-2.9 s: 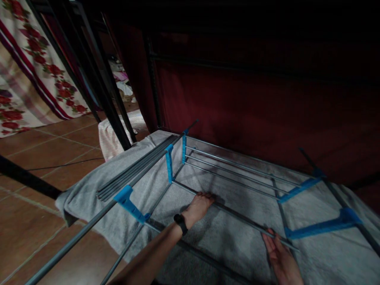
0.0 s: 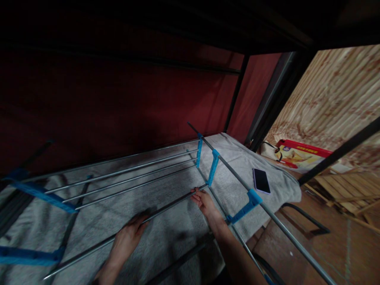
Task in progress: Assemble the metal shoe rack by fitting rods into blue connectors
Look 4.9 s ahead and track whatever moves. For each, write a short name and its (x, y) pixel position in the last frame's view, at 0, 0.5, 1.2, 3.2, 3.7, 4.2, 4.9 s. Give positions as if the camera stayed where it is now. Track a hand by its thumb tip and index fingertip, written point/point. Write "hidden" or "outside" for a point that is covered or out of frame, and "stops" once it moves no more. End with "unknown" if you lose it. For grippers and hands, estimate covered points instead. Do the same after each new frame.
left hand: (146, 222)/(150, 217) (146, 220)/(150, 215) (146, 217)/(150, 212) (127, 238)/(135, 229) (106, 246)/(122, 235) unknown

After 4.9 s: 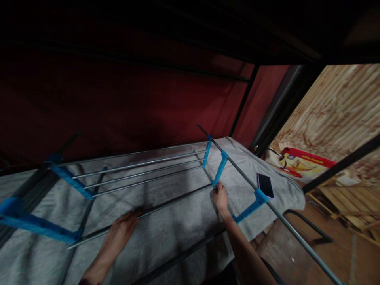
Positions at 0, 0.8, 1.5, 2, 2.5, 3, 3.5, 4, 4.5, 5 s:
grey metal rod: (154, 209) (156, 204) (156, 205) (155, 207) (153, 210) (161, 210) (162, 213) (163, 212) (165, 207) (165, 206)
left hand: (139, 218)/(143, 217) (139, 214)/(142, 212) (140, 214)/(143, 212) (141, 215)/(143, 212) (142, 217)/(146, 213) (142, 223)/(150, 217) (143, 224)/(149, 220) (142, 225)/(149, 219) (96, 245)/(98, 240) (81, 250)/(81, 233)
right hand: (216, 192)/(214, 185) (218, 192)/(214, 184) (217, 192)/(214, 183) (216, 193)/(214, 183) (217, 193)/(217, 184) (174, 213)/(164, 208) (162, 216)/(152, 215) stops

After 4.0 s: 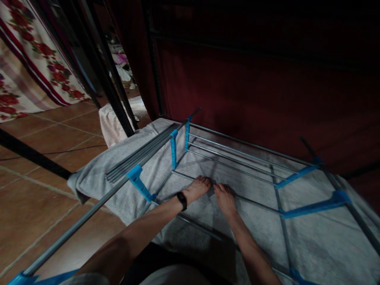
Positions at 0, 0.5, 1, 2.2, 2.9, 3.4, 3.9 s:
left hand: (205, 187)/(210, 186) (181, 176)/(183, 174) (175, 172)/(178, 164) (172, 172)/(174, 165) (174, 170)/(175, 166) stops
right hand: (217, 191)/(213, 188) (217, 190)/(213, 186) (218, 191)/(212, 186) (179, 171)/(175, 171) stops

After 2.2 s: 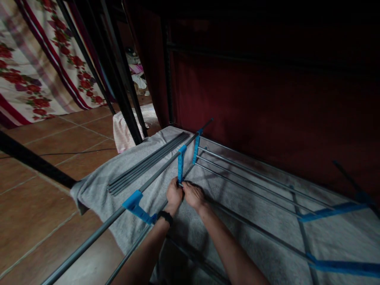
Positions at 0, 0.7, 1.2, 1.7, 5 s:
right hand: (186, 188)/(180, 186) (185, 188)/(180, 184) (185, 187)/(180, 185) (185, 187)/(181, 187) (242, 188)/(239, 182)

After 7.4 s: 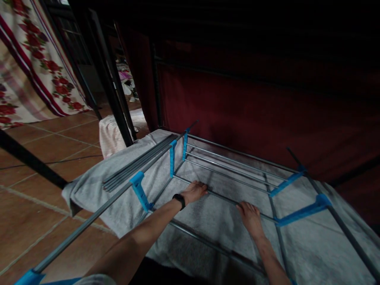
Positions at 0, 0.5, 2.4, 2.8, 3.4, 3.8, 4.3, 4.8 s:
left hand: (207, 193)/(205, 194) (203, 192)/(206, 193) (179, 179)/(179, 182) (175, 173)/(171, 174) (175, 172)/(171, 177) (175, 173)/(172, 177) stops
right hand: (239, 208)/(238, 207) (240, 209)/(238, 207) (256, 220)/(256, 219) (278, 231)/(285, 227) (272, 228)/(280, 221) (272, 229)/(281, 221) stops

